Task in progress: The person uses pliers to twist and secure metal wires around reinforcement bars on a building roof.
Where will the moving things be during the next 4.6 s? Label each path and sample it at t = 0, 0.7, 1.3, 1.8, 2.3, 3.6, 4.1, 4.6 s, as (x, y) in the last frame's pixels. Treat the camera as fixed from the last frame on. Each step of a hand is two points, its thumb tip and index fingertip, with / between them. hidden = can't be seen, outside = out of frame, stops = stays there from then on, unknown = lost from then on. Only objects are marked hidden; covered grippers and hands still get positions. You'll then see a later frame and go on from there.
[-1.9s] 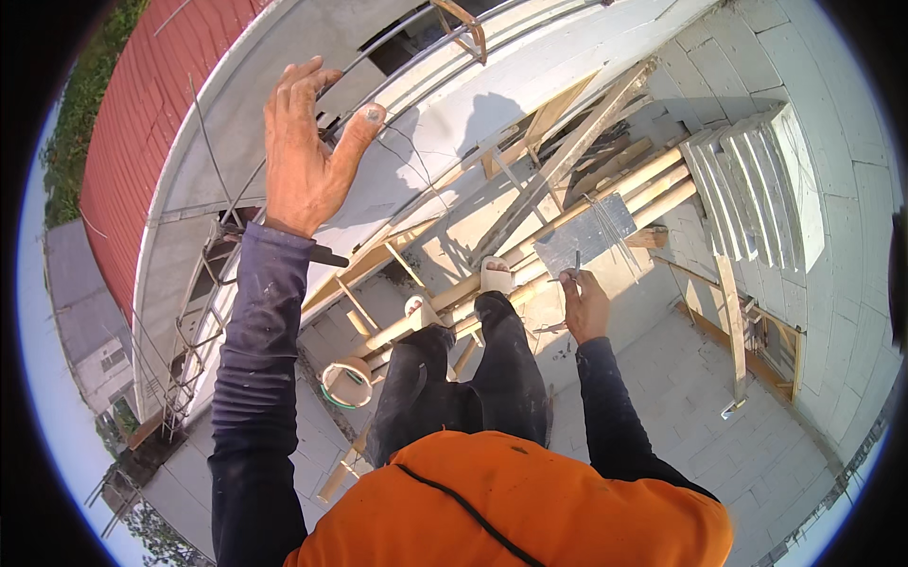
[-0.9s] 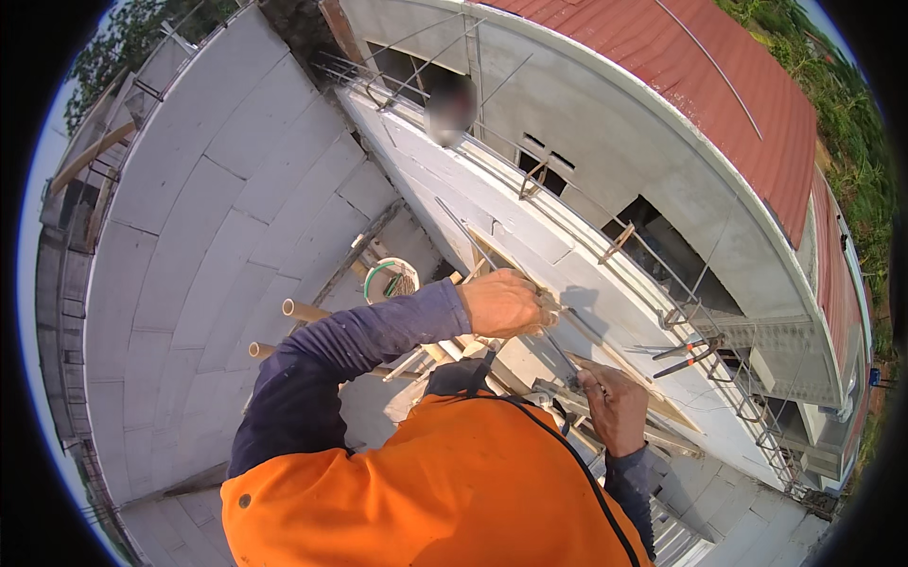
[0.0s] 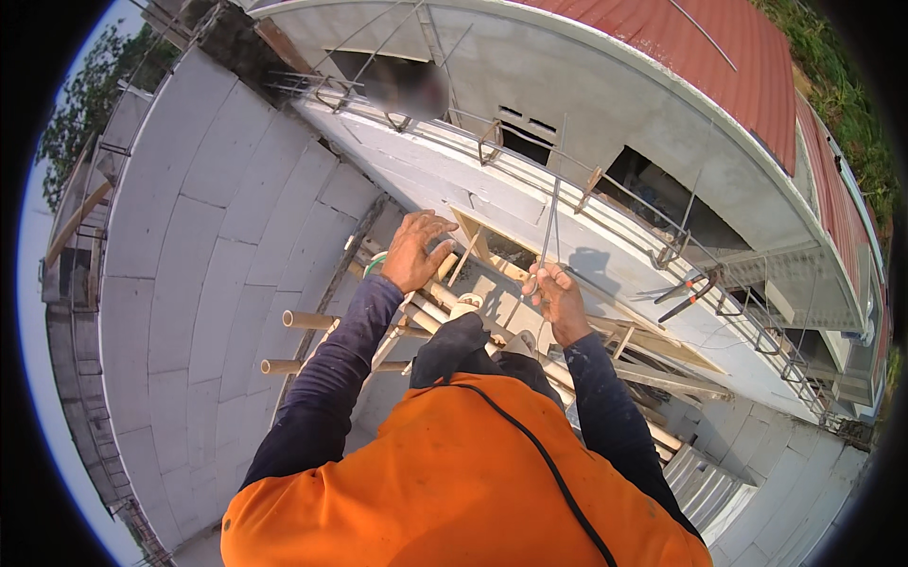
thin metal tie wire: (546, 245) (482, 178) (495, 170) (493, 172) (493, 175) (493, 188) stops
left hand: (451, 247)/(451, 225) (469, 186)/(472, 176) (481, 171)/(486, 159) (480, 173)/(488, 164) (480, 179)/(486, 170) (482, 175)/(484, 161) stops
right hand: (540, 270)/(531, 271) (498, 171)/(492, 177) (507, 166)/(505, 171) (503, 172)/(504, 172) (502, 171)/(504, 171) (495, 204)/(493, 202) (493, 196)/(489, 193) (492, 200)/(486, 194)

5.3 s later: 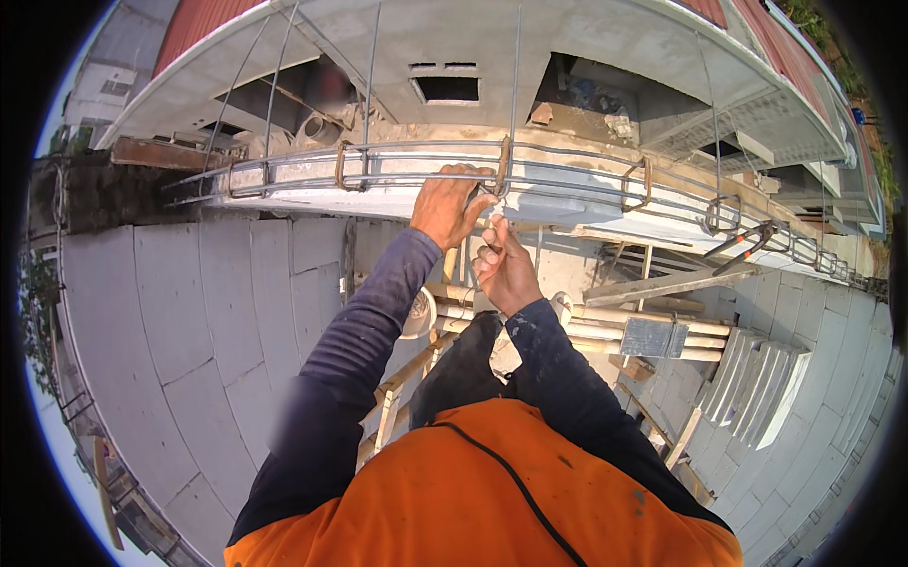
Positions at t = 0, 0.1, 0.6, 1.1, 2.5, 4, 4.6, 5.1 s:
thin metal tie wire: (498, 208) (497, 209) (507, 205) (499, 205) (499, 198) (499, 193) (571, 210) (506, 209)
left hand: (490, 201)/(487, 172) (488, 201)/(484, 174) (490, 202)/(483, 184) (488, 200)/(485, 187) (491, 200)/(486, 186) (490, 197)/(490, 184) (475, 198)/(474, 190) (487, 196)/(484, 182)
right hand: (507, 222)/(498, 220) (502, 221)/(493, 219) (516, 218)/(506, 218) (501, 218)/(490, 221) (507, 208)/(498, 210) (503, 212)/(515, 211) (593, 221)/(593, 218) (761, 218)/(759, 226)

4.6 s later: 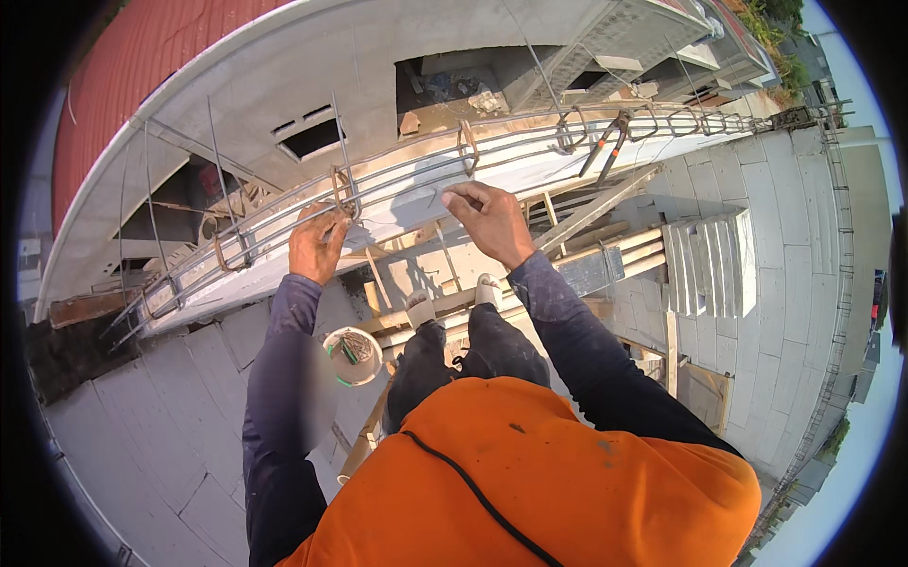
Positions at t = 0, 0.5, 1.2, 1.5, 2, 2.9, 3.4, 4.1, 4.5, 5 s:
pliers with black and orange handles: (609, 142) (617, 154) (501, 315) (446, 297) (411, 254) (405, 257) (405, 259) (394, 272) (410, 248) (397, 269)
thin metal tie wire: (433, 197) (375, 221) (375, 221) (375, 221) (375, 221) (360, 219) stops
left hand: (346, 225)/(344, 218) (356, 218)/(350, 207) stops
right hand: (449, 197)/(453, 195) (625, 121)/(629, 129) (492, 269)/(475, 268) (462, 313)/(442, 290) (430, 262)/(409, 250) (414, 283)/(416, 265) (414, 265)/(408, 262) (397, 267)/(388, 293) (429, 279)/(438, 236) (417, 274)/(401, 275)

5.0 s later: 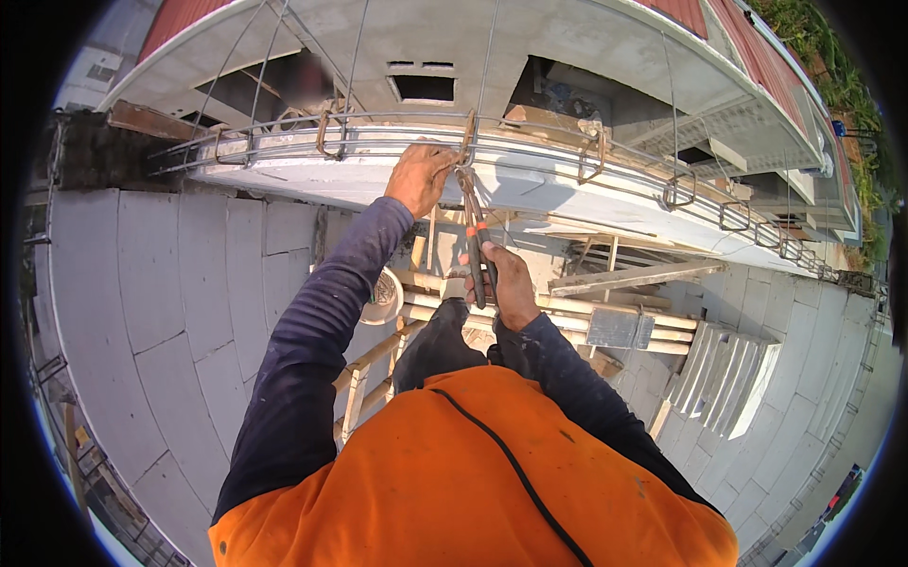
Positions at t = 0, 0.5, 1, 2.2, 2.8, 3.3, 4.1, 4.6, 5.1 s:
pliers with black and orange handles: (475, 231) (481, 228) (478, 228) (662, 265) (720, 195) (704, 222) stops
thin metal tie wire: (463, 166) (456, 162) (459, 176) (512, 217) (459, 300) (498, 273) (531, 255) (498, 220) (500, 148)
left hand: (446, 169)/(458, 155) (475, 182)/(492, 190) (485, 193)/(484, 194) (536, 260)/(553, 254) (463, 299)/(476, 282) (530, 289)/(525, 259) (502, 242)/(511, 234) (464, 197)/(467, 191) (434, 136)/(438, 119)
right hand: (490, 245)/(471, 239) (503, 236)/(462, 243) (483, 259)/(463, 263) (663, 262)/(662, 253) (731, 169)/(724, 179) (717, 190)/(732, 186) (564, 274)/(554, 269) (542, 244)/(531, 237) (527, 174)/(522, 162)

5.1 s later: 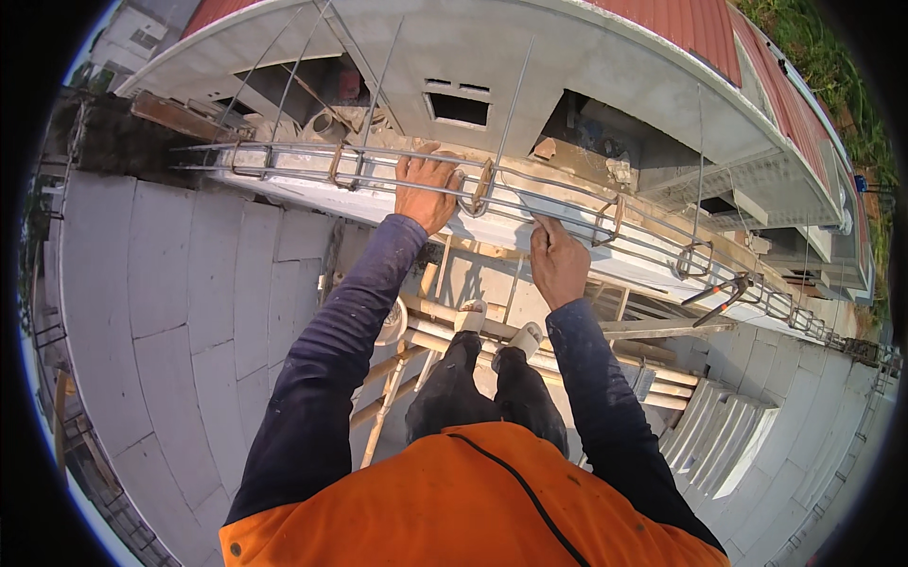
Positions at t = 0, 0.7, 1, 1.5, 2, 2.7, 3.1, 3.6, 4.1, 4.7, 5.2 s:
thin metal tie wire: (516, 198) (506, 188) (502, 181) (501, 183) (499, 184) (502, 187) (508, 179) (504, 184) (503, 179) (518, 204) (503, 198)
left hand: (452, 177)/(458, 159) (476, 172)/(472, 163) (475, 189)/(471, 179) (474, 188)/(473, 172) (471, 186)/(472, 169) (475, 166)/(475, 161) (485, 185)/(479, 168) (501, 194)/(480, 170) (502, 176)/(483, 175) (480, 179)/(474, 168) (478, 178)/(476, 166)
right hand: (541, 229)/(537, 215) (531, 213)/(526, 193) (527, 212)/(523, 188) (520, 212)/(517, 195) (522, 212)/(518, 196) (520, 202)/(518, 196) (526, 205)/(523, 200) (516, 195)/(508, 192) (512, 187)/(508, 178) (542, 240)/(540, 220) (502, 243)/(507, 219)

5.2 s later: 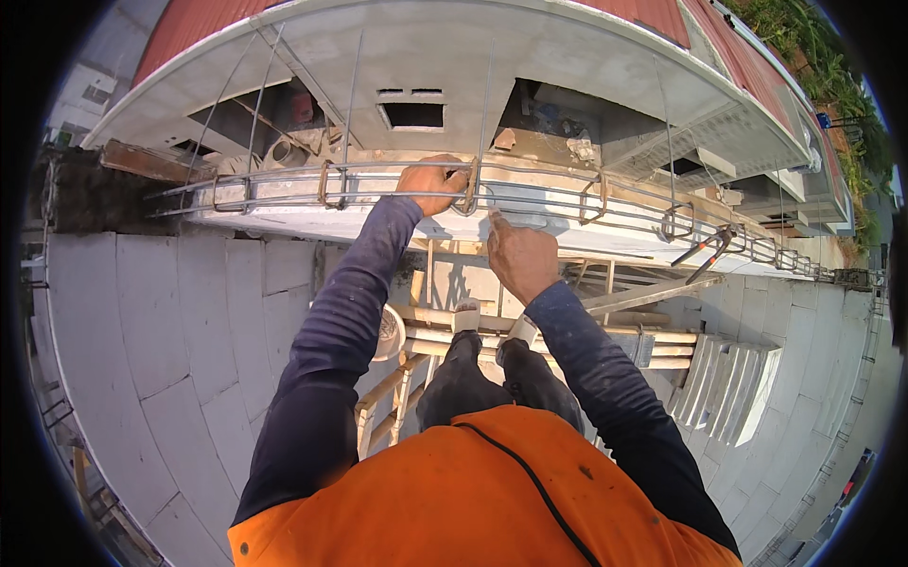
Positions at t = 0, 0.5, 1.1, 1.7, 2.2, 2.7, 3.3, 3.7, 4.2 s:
thin metal tie wire: (488, 193) (488, 192) (498, 189) (502, 189) (536, 243) (550, 307) (569, 325) (548, 312) (518, 216)
left hand: (460, 177)/(455, 166) (468, 188)/(458, 168) (465, 187)/(457, 167) (465, 188)/(453, 167) (426, 240)/(430, 223) (486, 296)/(471, 299) (522, 296)/(524, 287) (499, 301)/(504, 290) (432, 217)/(441, 190)
right hand: (494, 236)/(495, 212) (494, 229)/(498, 211) (505, 228)/(512, 208) (506, 224)/(511, 206) (552, 285)/(548, 262) (558, 336)/(555, 317) (594, 361)/(585, 352) (588, 333)/(579, 328) (544, 237)/(540, 236)

